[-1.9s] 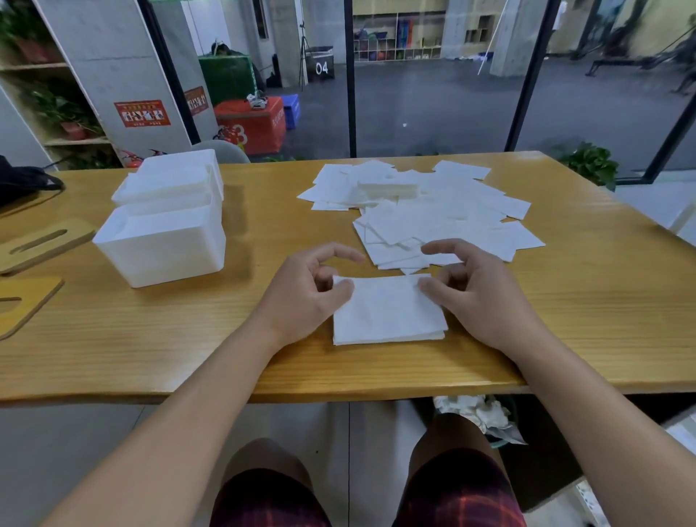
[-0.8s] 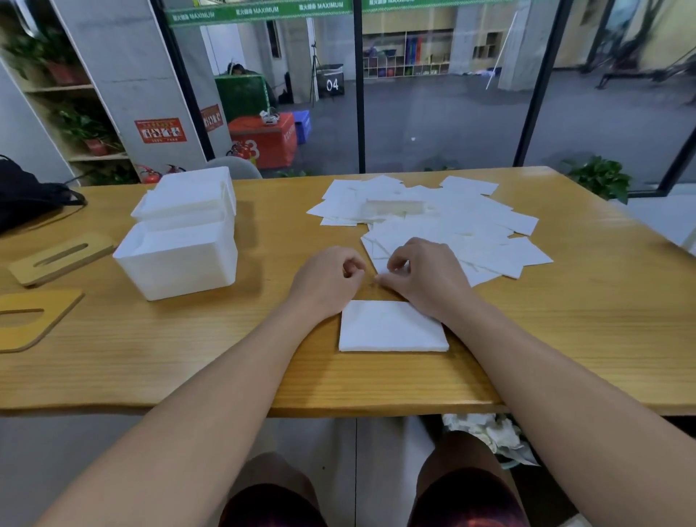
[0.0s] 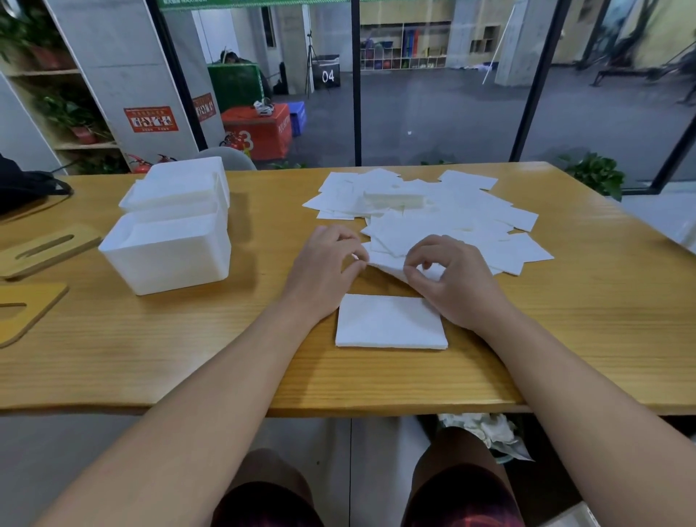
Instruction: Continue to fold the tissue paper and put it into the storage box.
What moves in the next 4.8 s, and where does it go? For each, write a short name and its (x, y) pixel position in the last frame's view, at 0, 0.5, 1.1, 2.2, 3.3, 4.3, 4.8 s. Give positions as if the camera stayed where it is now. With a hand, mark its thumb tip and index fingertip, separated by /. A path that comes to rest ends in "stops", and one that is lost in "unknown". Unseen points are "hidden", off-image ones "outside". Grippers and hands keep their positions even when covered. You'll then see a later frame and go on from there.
white tissue sheet: (391, 266) (402, 277) (402, 312) (392, 323) hidden hidden hidden
white tissue sheet: hidden hidden (400, 269) (400, 274) (392, 274) (385, 322) (385, 322)
left hand: (361, 261)/(364, 262) (374, 268)/(375, 265) (354, 283)/(371, 261) (367, 300)/(372, 306) (357, 265)/(361, 267) (352, 299)/(364, 303) (357, 291)/(365, 285)
right hand: (408, 268)/(409, 277) (420, 267)/(417, 270) (436, 281)/(431, 270) (434, 285)/(433, 292) (435, 265)/(435, 276) (416, 282)/(418, 275) (425, 266)/(420, 272)

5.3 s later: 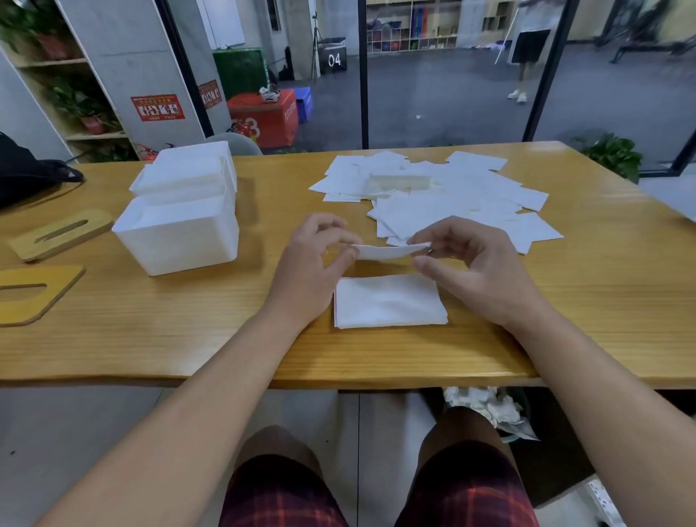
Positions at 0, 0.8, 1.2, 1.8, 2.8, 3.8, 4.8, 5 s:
white tissue sheet: (389, 251) (390, 293) (391, 298) (389, 299) (389, 299) hidden hidden hidden
white tissue sheet: hidden hidden hidden (396, 236) (382, 233) (389, 295) stops
white tissue sheet: hidden hidden hidden hidden hidden (400, 237) (397, 243) (380, 234)
left hand: (355, 250)/(361, 240) (353, 264)/(363, 250) (355, 275)/(363, 272) (355, 236)/(358, 247) (356, 230)/(355, 233) (352, 273)/(364, 260) (356, 251)/(357, 261) (348, 222)/(362, 222)
right hand: (419, 261)/(420, 246) (429, 277)/(420, 253) (430, 285)/(421, 263) (406, 232)/(408, 237) (408, 225)/(408, 226) (410, 259)/(416, 252) (413, 242)/(411, 250) (401, 235)/(401, 242)

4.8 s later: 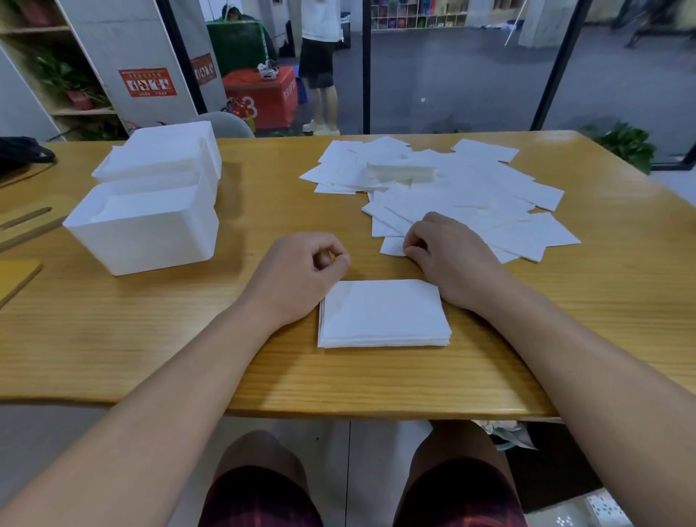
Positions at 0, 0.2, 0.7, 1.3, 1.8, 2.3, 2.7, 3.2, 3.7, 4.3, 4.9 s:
stack of folded white tissues: (384, 315) (384, 315) (384, 315) (384, 315) (384, 315) (385, 313) (385, 314) (378, 252) (371, 276) (367, 279) (334, 273)
white tissue sheet: (394, 247) (373, 239) (366, 246) (383, 261) (383, 309) hidden hidden hidden hidden hidden hidden
left hand: (346, 256)/(347, 267) (337, 223)/(354, 222) (348, 233)/(340, 190) (337, 229)/(343, 228) (351, 267)/(339, 275) (371, 313)/(363, 277) (372, 313)/(364, 246) (349, 251)/(328, 205) (337, 281)/(297, 209) (319, 286)/(302, 216) (280, 250)/(257, 216)
right hand: (412, 245)/(409, 254) (398, 240)/(398, 249) (394, 242)/(395, 202) (420, 227)/(411, 209) (412, 281)/(410, 267) (405, 316)/(398, 281) (406, 316)/(412, 286) (397, 260)/(398, 234) (401, 275)/(405, 222) (393, 282)/(400, 245) (375, 273)/(394, 242)

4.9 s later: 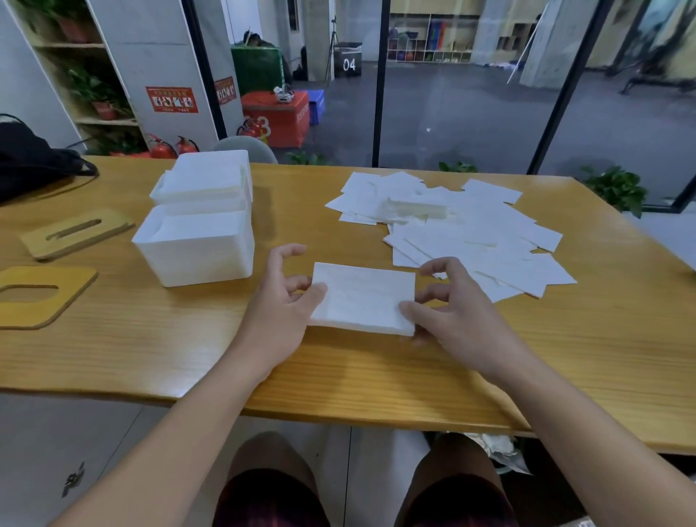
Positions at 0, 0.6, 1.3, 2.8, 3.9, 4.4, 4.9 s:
stack of folded white tissues: (363, 298) (243, 246) (207, 221) (187, 227) stops
thin stack of white tissues: hidden hidden hidden (421, 241) (408, 238) (379, 278) (409, 298)
left hand: (324, 277)/(306, 247) (187, 238)/(190, 230) (162, 213)/(171, 217) (390, 241)/(393, 249) (387, 222)/(388, 220) (378, 263)/(379, 255) (395, 278)/(392, 273)
right hand: (404, 302)/(421, 275) (271, 242)/(270, 229) (204, 217)/(214, 205) (418, 246)/(423, 235) (426, 246)/(426, 246) (398, 275)/(401, 278) (432, 253)/(442, 239)

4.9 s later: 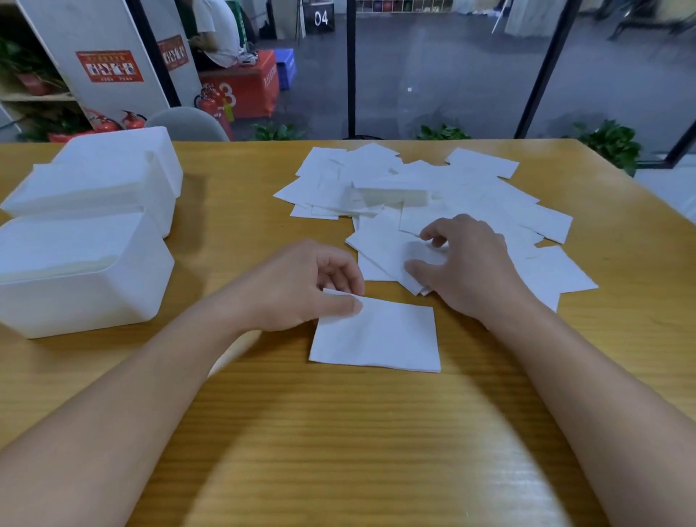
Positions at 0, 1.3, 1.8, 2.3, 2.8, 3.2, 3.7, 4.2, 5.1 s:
white tissue sheet: (394, 248) (362, 276) (376, 330) (373, 333) (372, 331) (372, 331) (372, 331) hidden hidden
white tissue sheet: hidden hidden (386, 256) (379, 258) (362, 269) (380, 283) (374, 266) (370, 326) (372, 331)
white tissue sheet: hidden hidden hidden hidden hidden hidden hidden (396, 262) (374, 260)
left hand: (357, 305)/(354, 297) (339, 234)/(346, 242) (348, 300)/(350, 288) (345, 300)/(337, 296) (352, 274)/(359, 240) (343, 253)/(355, 258) (344, 245)/(350, 254) (342, 289)/(350, 270) (342, 271)/(350, 237)
right hand: (409, 259)/(422, 238) (405, 247)/(408, 260) (408, 296)/(412, 293) (393, 279)/(393, 273) (396, 277)/(390, 280) (397, 271)/(389, 249) (417, 255)/(410, 255) (413, 301)/(411, 290) (411, 274)/(410, 280)

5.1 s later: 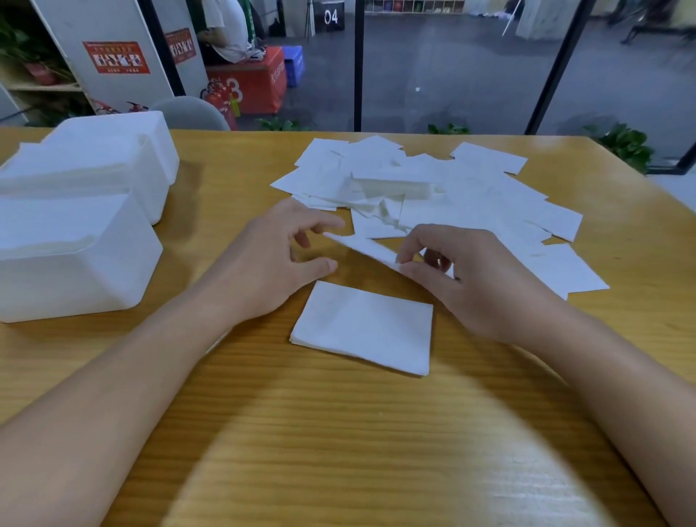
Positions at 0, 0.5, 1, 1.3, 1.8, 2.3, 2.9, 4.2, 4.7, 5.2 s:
thin stack of white tissues: (364, 328) (364, 328) (364, 328) (364, 328) (364, 328) (364, 328) (364, 328) (373, 330) (366, 343) (317, 339)
white tissue sheet: (370, 250) (370, 254) (366, 278) (365, 323) (368, 326) (368, 326) hidden hidden hidden hidden
white tissue sheet: hidden hidden hidden hidden (437, 261) (433, 257) (373, 274) (372, 323) hidden hidden
left hand: (336, 262)/(345, 226) (330, 241)/(341, 243) (323, 236)/(333, 234) (337, 271)/(344, 261) (340, 267)/(341, 266) (351, 292)/(351, 287) (361, 233)/(374, 224) (351, 304)/(342, 281) (347, 328)/(330, 281) (296, 325)/(289, 289)
right hand: (408, 266)/(407, 272) (404, 265)/(401, 263) (421, 248)/(415, 248) (413, 297)/(408, 286) (420, 269)/(429, 267) (441, 256)/(438, 264) (368, 280)/(366, 282) (399, 305)/(405, 279) (392, 335)/(406, 318) (358, 313)/(365, 272)

